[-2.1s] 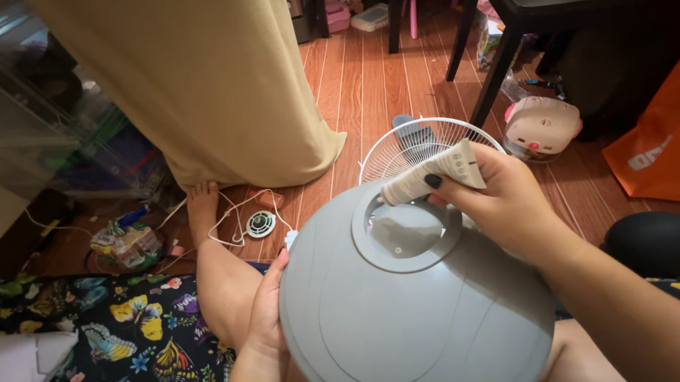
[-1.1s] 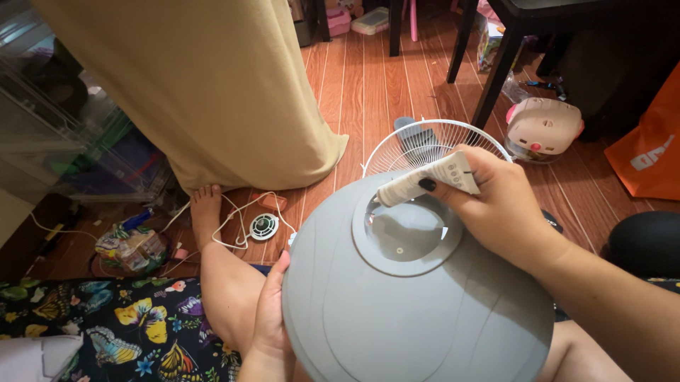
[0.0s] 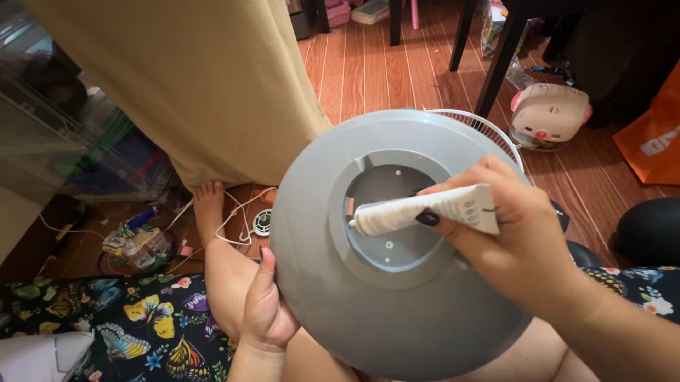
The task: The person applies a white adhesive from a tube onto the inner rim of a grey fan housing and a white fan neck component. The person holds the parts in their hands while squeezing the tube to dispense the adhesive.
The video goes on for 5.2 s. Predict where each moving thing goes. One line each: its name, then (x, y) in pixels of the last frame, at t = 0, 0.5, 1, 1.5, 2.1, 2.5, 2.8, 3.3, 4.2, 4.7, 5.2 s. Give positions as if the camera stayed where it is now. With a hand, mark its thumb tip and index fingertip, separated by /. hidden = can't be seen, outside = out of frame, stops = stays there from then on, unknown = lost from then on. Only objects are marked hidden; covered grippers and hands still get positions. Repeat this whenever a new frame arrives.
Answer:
round grey fan housing: (406, 244) (399, 241) (393, 239) (386, 227) (374, 221) (360, 223) stops
white adhesive tube: (424, 210) (416, 220) (421, 230) (429, 240) (442, 234) (450, 215) (461, 234) (457, 247) (472, 243) (458, 241) (452, 241)
right hand: (434, 222)/(427, 199) (427, 228)/(417, 208) (433, 237)/(422, 217) (439, 245)/(434, 229) (448, 241)/(444, 230) (460, 222)/(452, 209) (474, 235)/(455, 221) (462, 249)/(452, 236) (478, 245)/(476, 237) (463, 241)/(462, 235) (455, 241)/(454, 238)

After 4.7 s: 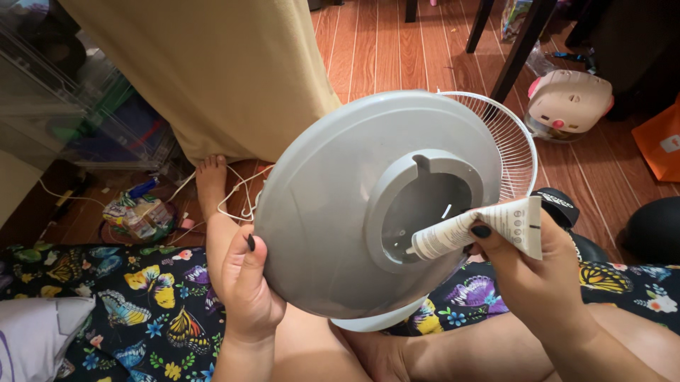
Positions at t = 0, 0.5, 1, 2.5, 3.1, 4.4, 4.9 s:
round grey fan housing: (377, 204) (378, 205) (378, 205) (341, 199) (381, 248) (429, 237) (436, 228)
white adhesive tube: (476, 229) (470, 228) (461, 225) (412, 192) (448, 153) (395, 145) (365, 165)
left hand: (252, 241)/(271, 230) (252, 243)/(270, 232) (248, 241)/(268, 225) (197, 256)/(222, 218) (265, 252)/(294, 238) (286, 255)/(320, 239) (282, 257)/(318, 237)
right hand: (482, 229)/(481, 223) (474, 229)/(473, 226) (463, 227)/(461, 225) (416, 206)/(411, 194) (499, 121)/(459, 137) (410, 155)/(405, 133) (379, 167)/(358, 143)

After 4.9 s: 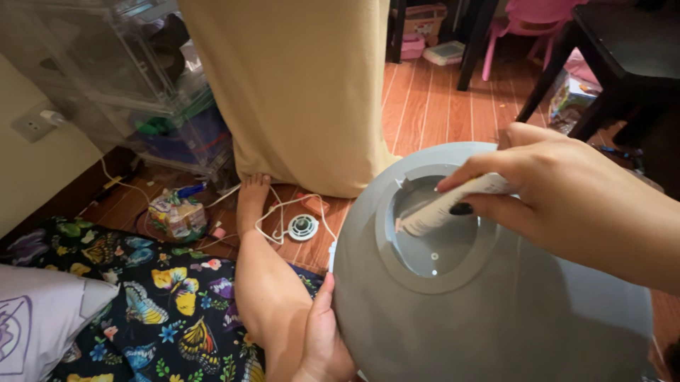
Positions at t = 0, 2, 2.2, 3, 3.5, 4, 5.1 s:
round grey fan housing: (489, 278) (497, 273) (497, 273) (494, 276) (492, 277) (488, 276) (463, 285)
white adhesive tube: (452, 205) (453, 193) (455, 191) (476, 185) (487, 179) (490, 179) (515, 203)
right hand: (467, 209)/(448, 184) (461, 198)/(453, 176) (464, 193)/(460, 175) (488, 184)/(483, 169) (493, 178)/(491, 163) (505, 184)/(498, 161) (525, 208)/(527, 194)

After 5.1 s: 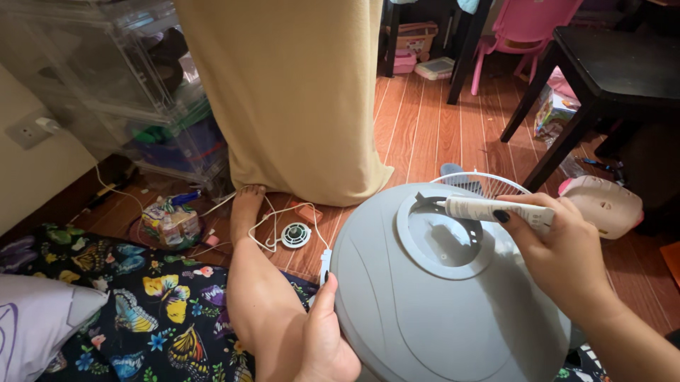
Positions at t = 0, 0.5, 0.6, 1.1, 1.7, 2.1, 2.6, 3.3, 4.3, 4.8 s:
round grey fan housing: (449, 291) (446, 294) (446, 294) (446, 297) (448, 305) (445, 308) stops
white adhesive tube: (496, 211) (492, 219) (492, 218) (491, 221) (484, 223) (481, 221) (480, 226) (481, 225) (485, 224) (485, 231)
right hand: (505, 216)/(507, 203) (500, 224)/(499, 209) (500, 222)/(501, 210) (498, 222)/(499, 213) (493, 227)/(490, 212) (490, 224)/(490, 213) (487, 228)/(487, 219) (489, 227)/(490, 219) (493, 226)/(493, 219) (492, 234)/(492, 226)

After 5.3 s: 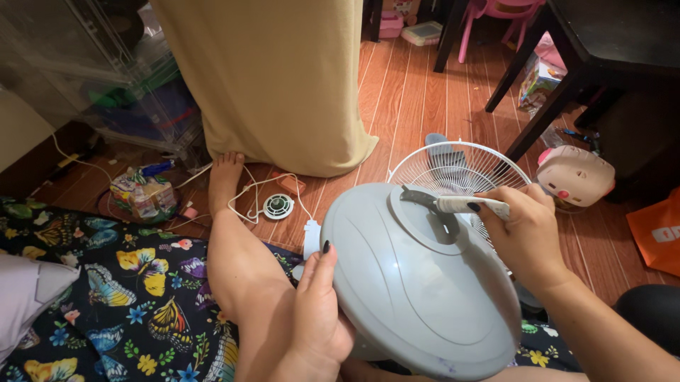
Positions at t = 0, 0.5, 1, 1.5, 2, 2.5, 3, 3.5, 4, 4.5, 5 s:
round grey fan housing: (421, 280) (413, 279) (386, 269) (380, 277) (374, 281) (369, 277) (368, 276) (375, 276) stops
white adhesive tube: (472, 206) (466, 207) (468, 202) (469, 211) (464, 213) (462, 229) (454, 231) (452, 230) (455, 237) stops
left hand: (327, 252)/(340, 244) (336, 253)/(341, 259) (316, 250)/(319, 248) (312, 246)/(316, 248) (307, 246)/(309, 245) (323, 244)/(322, 248) (331, 243)/(333, 244) (337, 243)/(336, 246) (339, 244)/(335, 248) stops
right hand: (479, 209)/(477, 201) (473, 211)/(472, 203) (474, 212)/(474, 197) (473, 218)/(471, 204) (473, 219)/(469, 202) (470, 234)/(467, 218) (459, 234)/(460, 222) (457, 232)/(461, 224) (461, 240)/(463, 232) (458, 240)/(462, 234) (464, 244)/(464, 233)

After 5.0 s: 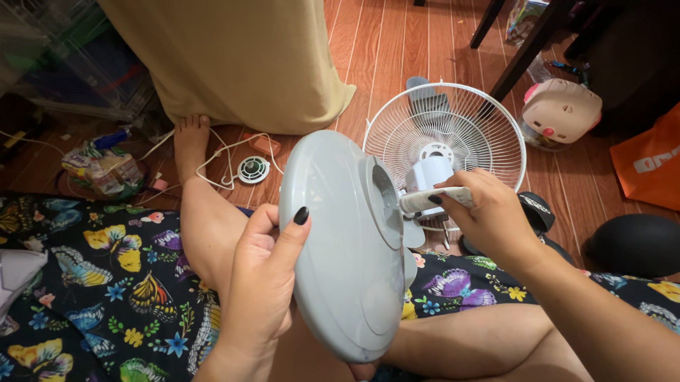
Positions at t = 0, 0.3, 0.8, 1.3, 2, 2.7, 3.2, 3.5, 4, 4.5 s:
white adhesive tube: (435, 198) (437, 198) (443, 195) (444, 199) (432, 200) (440, 200) (440, 202) (435, 205) (441, 207) (449, 224)
right hand: (443, 202)/(443, 190) (445, 202)/(446, 191) (448, 198)/(452, 190) (450, 204)/(451, 192) (441, 202)/(443, 194) (446, 200)/(453, 194) (443, 201)/(452, 195) (439, 204)/(446, 198) (445, 208)/(450, 200) (471, 235)/(454, 214)

